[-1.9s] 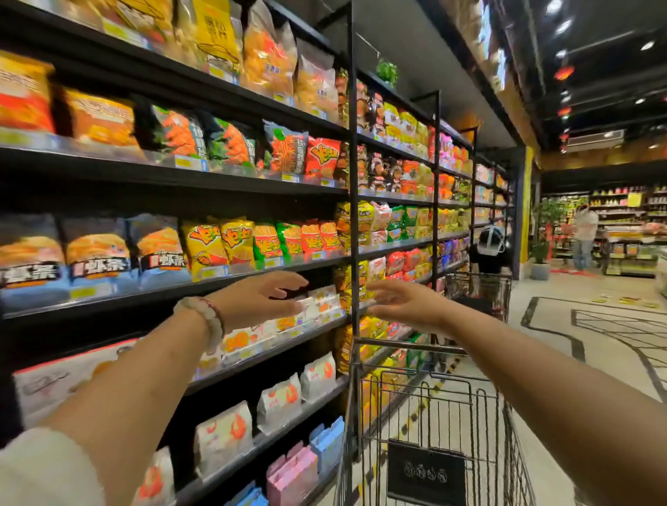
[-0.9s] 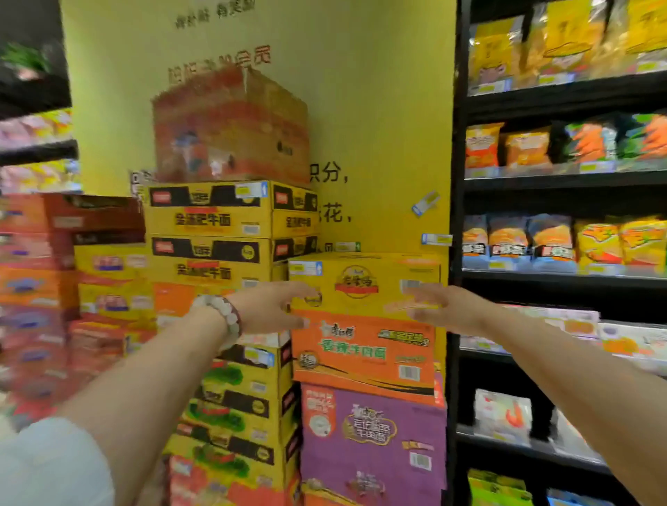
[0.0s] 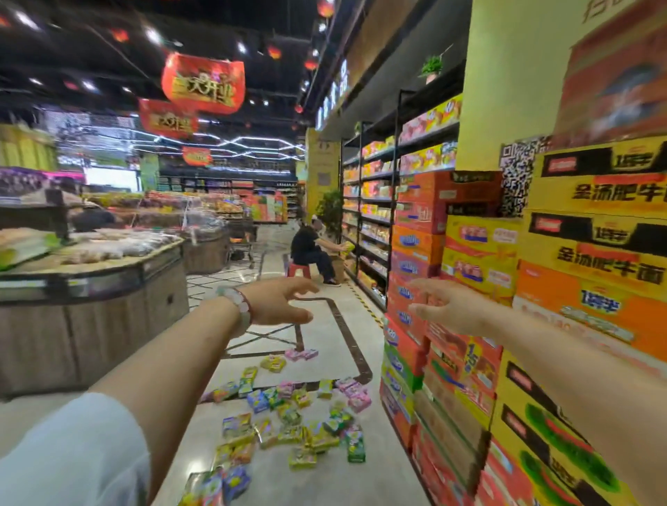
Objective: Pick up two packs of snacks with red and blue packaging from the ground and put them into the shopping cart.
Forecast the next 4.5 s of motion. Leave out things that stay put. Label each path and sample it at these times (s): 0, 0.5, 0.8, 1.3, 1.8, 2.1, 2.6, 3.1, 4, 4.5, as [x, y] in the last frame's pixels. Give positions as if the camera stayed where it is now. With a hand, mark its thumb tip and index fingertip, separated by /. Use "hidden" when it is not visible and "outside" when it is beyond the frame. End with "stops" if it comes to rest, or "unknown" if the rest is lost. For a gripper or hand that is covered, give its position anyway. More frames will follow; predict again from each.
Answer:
red SpongeBob snack box: [212, 491] [212, 491] [212, 491] [212, 491] [212, 491] [212, 491] [212, 491] [206, 499] [198, 413] [198, 283]
red and blue snack box: [236, 478] [236, 478] [236, 478] [236, 478] [236, 478] [236, 478] [236, 478] [230, 481] [224, 414] [231, 290]
left hand: [311, 313]/[316, 288] [253, 293]/[257, 277] [247, 300]/[248, 287] [218, 319]/[217, 311] [195, 338]/[195, 333] [198, 372]/[197, 367] [203, 479]/[199, 474] [208, 502]/[192, 502] [194, 410]/[193, 415] [195, 283]/[196, 288]
right hand: [399, 304]/[397, 281] [306, 287]/[308, 275] [283, 293]/[285, 286] [245, 309]/[245, 305] [218, 334]/[219, 334] [220, 365]/[221, 365] [228, 464]/[231, 458] [227, 473]/[236, 468] [221, 401]/[224, 404] [231, 278]/[230, 284]

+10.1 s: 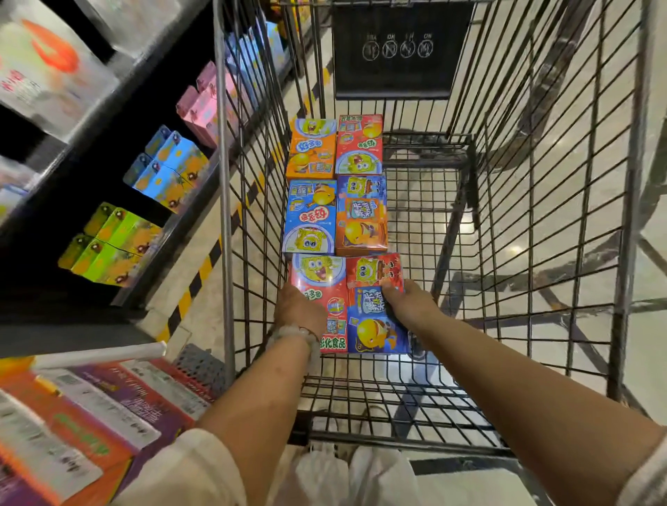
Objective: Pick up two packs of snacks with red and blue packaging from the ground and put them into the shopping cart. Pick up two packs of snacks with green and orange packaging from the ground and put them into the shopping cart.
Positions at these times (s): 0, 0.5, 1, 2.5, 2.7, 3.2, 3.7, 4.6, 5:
red SpongeBob snack box: [319, 303] [306, 298] [305, 308] hidden hidden hidden hidden hidden hidden
left hand: [314, 303]/[300, 289] [333, 303]/[324, 277] [345, 276]/[339, 248] unknown
right hand: [380, 275]/[389, 286] [379, 288]/[385, 281] [384, 268]/[384, 257] unknown

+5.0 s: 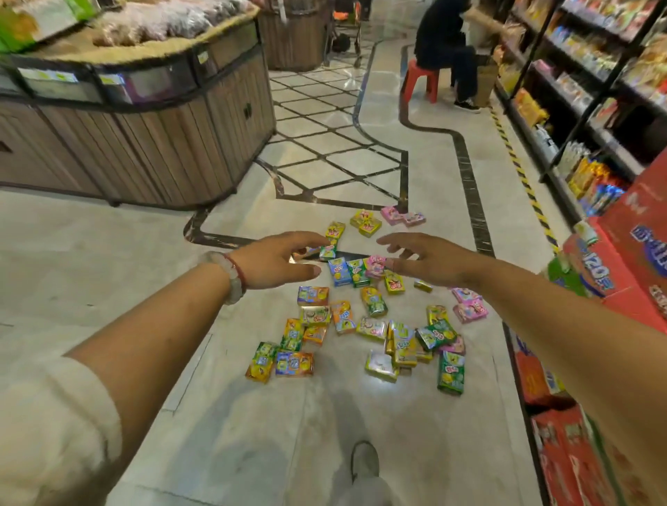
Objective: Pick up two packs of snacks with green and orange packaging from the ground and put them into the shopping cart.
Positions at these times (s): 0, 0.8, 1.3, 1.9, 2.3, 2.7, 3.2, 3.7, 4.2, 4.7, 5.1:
green and yellow snack box: [262, 361] [262, 361] [262, 361] [263, 355] [261, 317] [262, 197] outside outside outside hidden hidden
blue and orange snack box: [294, 364] [294, 364] [294, 364] [287, 358] [280, 311] [297, 197] outside outside outside hidden hidden
left hand: [320, 265]/[330, 237] [282, 299]/[283, 288] [269, 351]/[259, 336] [267, 362]/[250, 358] [262, 318]/[248, 313] [269, 205]/[259, 198] outside outside outside unknown
right hand: [382, 258]/[375, 238] [302, 298]/[300, 290] [293, 351]/[301, 344] [292, 369]/[297, 358] [287, 311]/[292, 304] [307, 200]/[318, 197] outside outside outside unknown

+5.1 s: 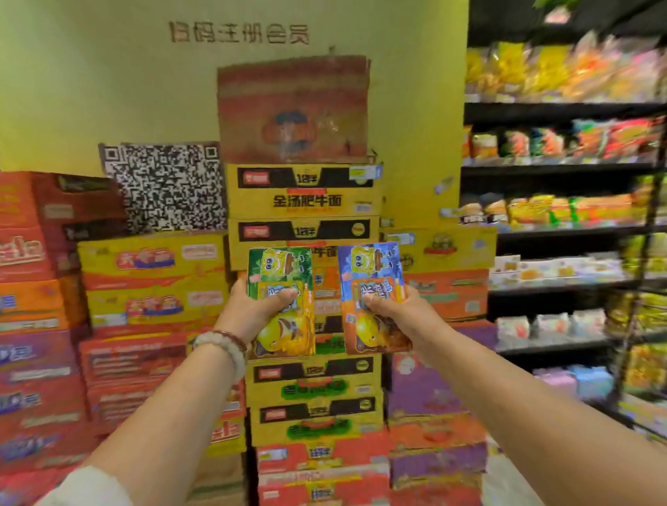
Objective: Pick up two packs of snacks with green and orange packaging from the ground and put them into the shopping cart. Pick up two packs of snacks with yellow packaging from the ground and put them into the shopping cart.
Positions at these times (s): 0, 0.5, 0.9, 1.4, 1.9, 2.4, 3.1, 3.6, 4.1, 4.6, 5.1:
green and yellow snack box: [281, 303] [486, 267] [600, 276] [642, 290] [654, 309] outside outside [666, 401] [653, 400] stops
blue and orange snack box: [374, 298] [580, 281] outside outside outside outside outside outside outside outside outside
left hand: [309, 283]/[270, 269] [510, 253]/[470, 244] [621, 264]/[590, 256] [662, 281]/[632, 275] outside/[651, 301] outside/[666, 322] outside/[659, 368] [664, 394]/[650, 390] [656, 400]/[652, 398] [665, 405]/[657, 397] [664, 402]/[654, 395]
right hand: [370, 294]/[384, 288] [566, 277]/[581, 275] outside outside outside outside outside outside outside outside outside

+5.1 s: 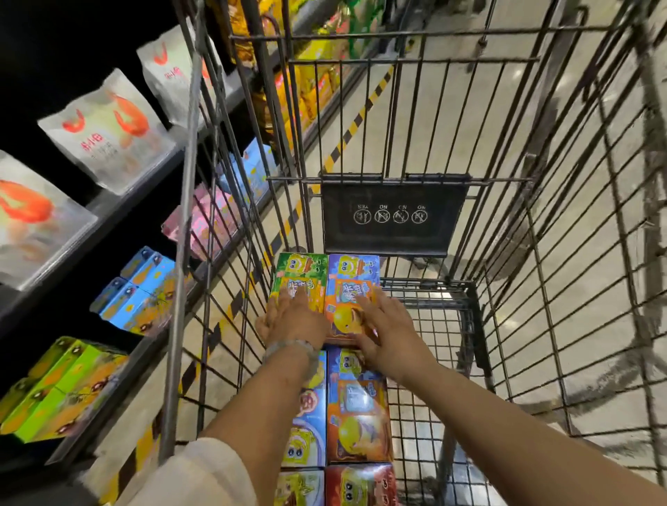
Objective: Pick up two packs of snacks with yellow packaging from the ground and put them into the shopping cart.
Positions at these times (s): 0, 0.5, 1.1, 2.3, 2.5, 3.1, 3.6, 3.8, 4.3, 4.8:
left hand: [313, 306]/[297, 278] [287, 79]/[291, 34] unknown
right hand: [353, 331]/[356, 290] [368, 237]/[354, 145] unknown

